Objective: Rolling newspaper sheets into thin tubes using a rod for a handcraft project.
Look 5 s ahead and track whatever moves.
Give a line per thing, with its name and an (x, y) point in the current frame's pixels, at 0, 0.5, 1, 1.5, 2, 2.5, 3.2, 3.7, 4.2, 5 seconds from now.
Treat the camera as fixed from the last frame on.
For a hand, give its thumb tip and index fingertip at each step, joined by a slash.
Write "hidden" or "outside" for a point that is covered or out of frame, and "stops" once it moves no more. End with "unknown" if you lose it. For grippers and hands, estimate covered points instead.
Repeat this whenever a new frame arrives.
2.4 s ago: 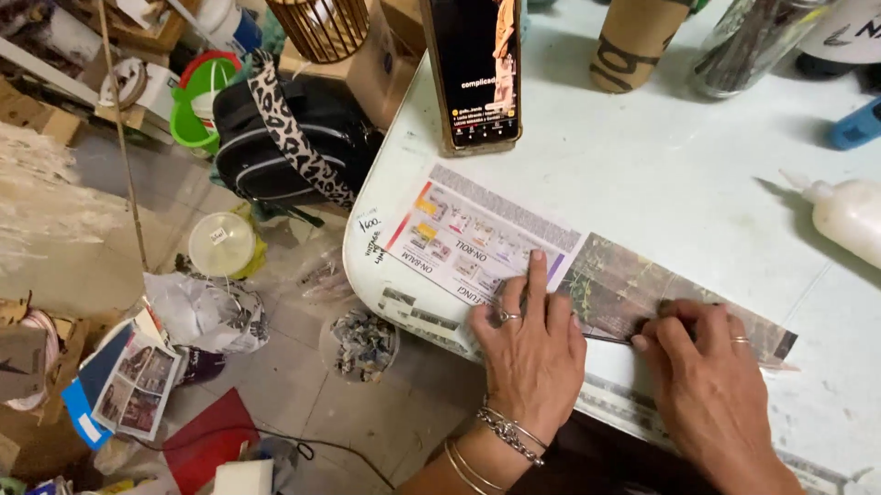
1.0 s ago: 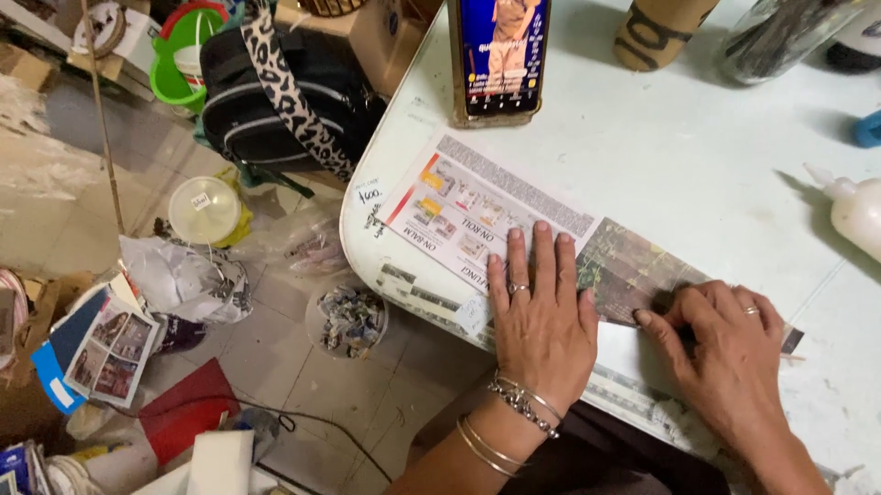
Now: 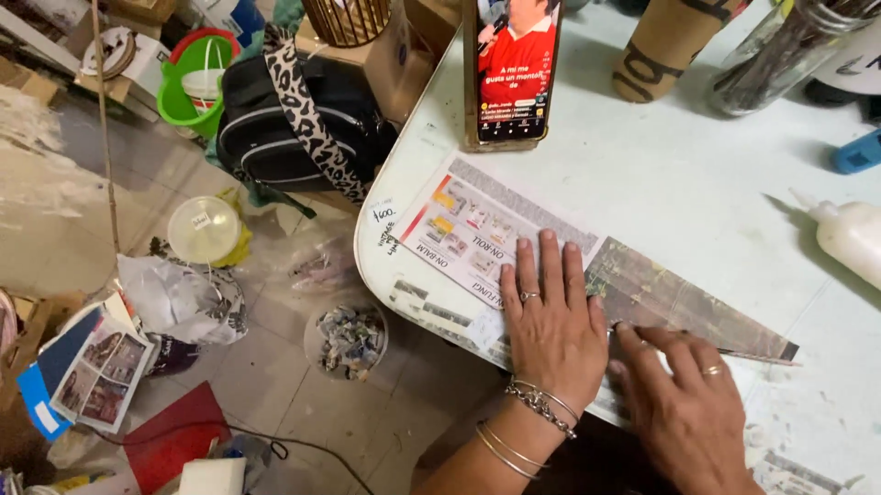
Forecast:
printed newspaper strip with thin rolling rod: (585, 269) (588, 262) (586, 261) (589, 259) (589, 262) (589, 261) (593, 258) (570, 252) (586, 259) (584, 252)
left hand: (600, 298)/(573, 239) (603, 291)/(575, 234) (602, 285)/(574, 231) (601, 277)/(576, 224) (602, 272)/(575, 216) (602, 260)/(578, 207) (606, 247)/(582, 194) (601, 233)/(570, 181) (571, 234)/(541, 183) (564, 218)/(536, 169)
right hand: (619, 357)/(625, 327) (622, 363)/(625, 317) (612, 353)/(624, 318) (618, 355)/(625, 317) (634, 348)/(623, 310) (619, 337)/(622, 297) (614, 334)/(618, 297) (614, 321)/(610, 286) (623, 326)/(620, 282) (613, 298)/(615, 266)

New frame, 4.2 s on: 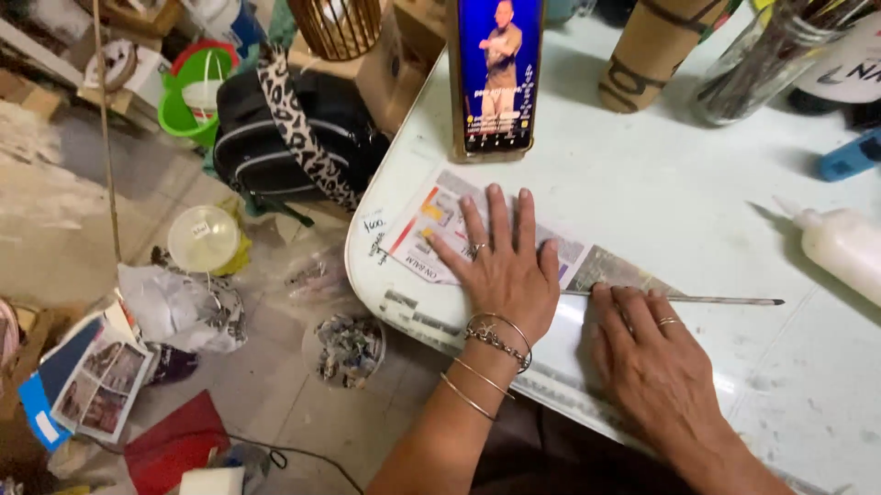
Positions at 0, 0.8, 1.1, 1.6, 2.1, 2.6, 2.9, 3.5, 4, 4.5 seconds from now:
printed newspaper strip with thin rolling rod: (567, 264) (565, 257) (564, 254) (563, 256) (489, 282) (406, 280) (392, 288) (381, 294) (372, 292) (368, 296)
left hand: (553, 240)/(523, 190) (547, 223)/(519, 176) (545, 217)/(514, 170) (540, 214)/(508, 166) (525, 306)/(503, 299) (431, 301)/(432, 293) (412, 311)/(412, 311) (405, 315)/(396, 354) (408, 327)/(409, 336) (397, 322)/(397, 340)
right hand: (603, 330)/(600, 286) (593, 301)/(594, 271) (579, 314)/(592, 269) (605, 281)/(591, 277) (568, 317)/(567, 312) (618, 356)/(591, 337) (701, 355)/(721, 352) (730, 374)/(723, 354) (718, 365)/(716, 365) (722, 401)/(718, 390)

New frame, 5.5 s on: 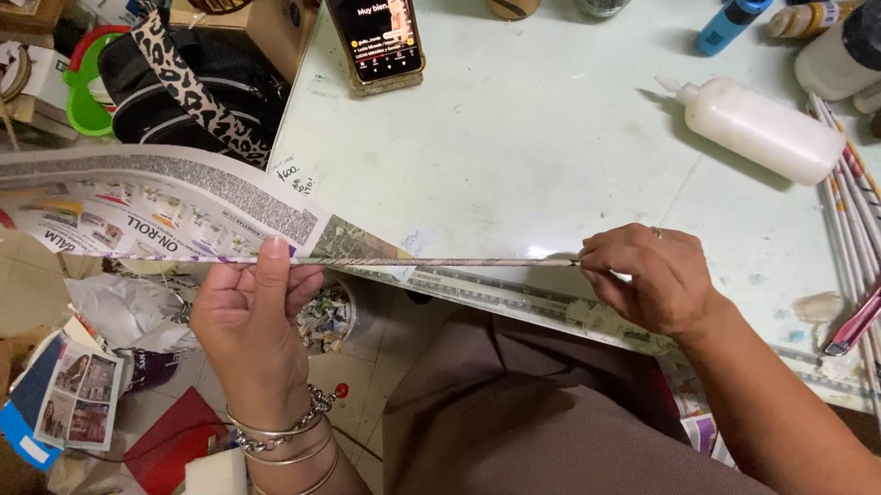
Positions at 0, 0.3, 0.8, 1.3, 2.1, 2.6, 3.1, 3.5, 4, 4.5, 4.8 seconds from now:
printed newspaper strip with thin rolling rod: (255, 231) (255, 222) (260, 223) (260, 222) (274, 224) (279, 215) (305, 227) (280, 222) (308, 223) stops
left hand: (273, 243)/(277, 262) (277, 241)/(282, 260) (276, 239)/(280, 255) (290, 241)/(300, 250) (284, 242)/(290, 269) (298, 231)/(308, 249) (318, 245)/(334, 256) (301, 248)/(316, 259) (317, 246)/(332, 256) (315, 236)/(326, 252) (318, 240)/(325, 252)
right hand: (588, 261)/(594, 257) (592, 260)/(597, 255) (594, 255)/(597, 259) (596, 256)/(597, 258) (607, 272)/(609, 263) (606, 275)/(602, 270) (618, 279)/(612, 284) (600, 306)/(591, 309) (614, 305)/(613, 307) (608, 291)/(603, 289) (605, 286)/(604, 280)

